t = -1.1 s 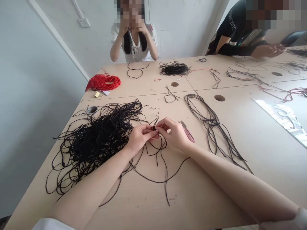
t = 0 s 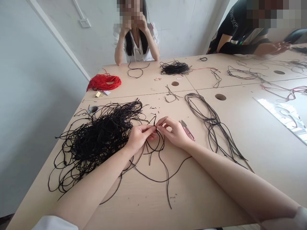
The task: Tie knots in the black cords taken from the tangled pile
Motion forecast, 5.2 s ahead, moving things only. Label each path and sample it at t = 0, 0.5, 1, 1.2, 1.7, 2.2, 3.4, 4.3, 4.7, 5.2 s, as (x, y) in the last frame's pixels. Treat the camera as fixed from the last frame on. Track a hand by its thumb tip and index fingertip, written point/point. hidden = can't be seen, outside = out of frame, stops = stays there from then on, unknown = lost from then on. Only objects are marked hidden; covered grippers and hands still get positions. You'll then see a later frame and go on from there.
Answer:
left hand: (156, 127)/(158, 128) (157, 129)/(156, 129) (155, 127)/(155, 128) (154, 126)/(154, 127) (154, 126)/(154, 127) (154, 126)/(154, 127) (156, 129)/(156, 125) (151, 123)/(153, 124) (146, 121)/(147, 125) (145, 120)/(147, 125)

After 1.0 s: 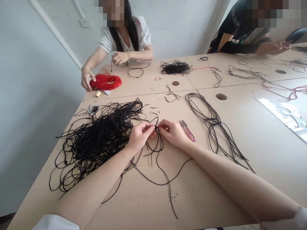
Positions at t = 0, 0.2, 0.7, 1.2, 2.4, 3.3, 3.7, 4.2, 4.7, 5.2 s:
left hand: (156, 127)/(155, 128) (154, 126)/(155, 127) (154, 125)/(154, 127) (155, 126)/(154, 126) (156, 128)/(157, 125) (151, 123)/(153, 124) (146, 121)/(148, 125) (145, 120)/(147, 124) (149, 122)/(151, 124) (156, 128)/(156, 128)

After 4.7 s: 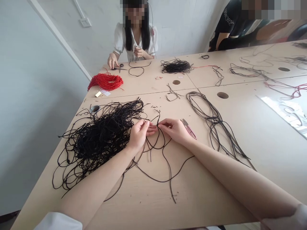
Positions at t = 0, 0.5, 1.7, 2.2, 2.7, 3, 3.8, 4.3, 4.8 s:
left hand: (151, 121)/(152, 123) (157, 127)/(157, 127) (159, 130)/(157, 132) (159, 129)/(159, 126) (158, 129)/(156, 132) (158, 128)/(157, 130) (156, 126)/(156, 129) (157, 127)/(157, 128) (153, 125)/(153, 128)
right hand: (160, 126)/(158, 126) (162, 125)/(158, 127) (162, 129)/(160, 130) (160, 126)/(159, 129) (163, 124)/(162, 124) (159, 128)/(158, 126) (160, 127)/(158, 127) (160, 129)/(157, 129) (165, 121)/(164, 122)

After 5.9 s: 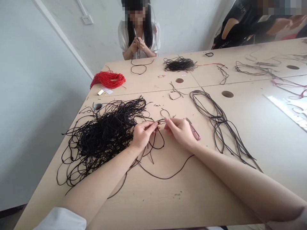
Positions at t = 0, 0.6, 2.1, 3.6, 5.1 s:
left hand: (158, 123)/(160, 125) (159, 125)/(160, 128) (160, 125)/(159, 125) (160, 125)/(159, 127) (158, 127)/(156, 132)
right hand: (167, 118)/(168, 131) (164, 121)/(164, 123) (162, 124)/(163, 129) (162, 126)/(164, 129) (162, 129)/(160, 129)

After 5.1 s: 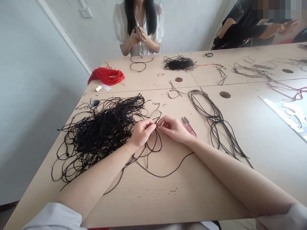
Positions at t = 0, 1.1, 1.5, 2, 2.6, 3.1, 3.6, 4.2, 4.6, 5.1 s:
left hand: (155, 125)/(154, 130) (152, 120)/(152, 122) (158, 122)/(156, 117) (160, 125)/(159, 124) (156, 121)/(156, 122) (152, 121)/(154, 122) (151, 121)/(151, 123) (160, 125)/(159, 126) (157, 121)/(159, 124) (155, 119)/(158, 122)
right hand: (159, 127)/(158, 127) (165, 119)/(166, 123) (164, 121)/(164, 124) (160, 123)/(159, 122) (161, 123)/(159, 124) (163, 122)/(161, 124) (165, 123)/(164, 124) (163, 124)/(161, 124) (161, 123)/(156, 123) (163, 123)/(157, 120)

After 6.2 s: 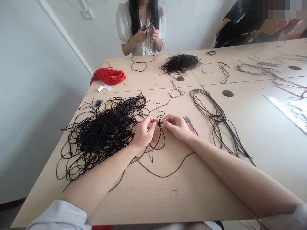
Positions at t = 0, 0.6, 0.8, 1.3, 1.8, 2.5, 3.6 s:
left hand: (156, 123)/(158, 122) (161, 124)/(158, 126) (161, 125)/(158, 126) (158, 122)/(157, 124) (159, 126)/(159, 130) (159, 123)/(159, 121) (160, 122)/(160, 126)
right hand: (164, 122)/(165, 126) (163, 122)/(162, 125) (163, 122)/(162, 125) (162, 124)/(161, 127) (162, 124)/(154, 121) (164, 123)/(161, 124) (162, 125)/(161, 126)

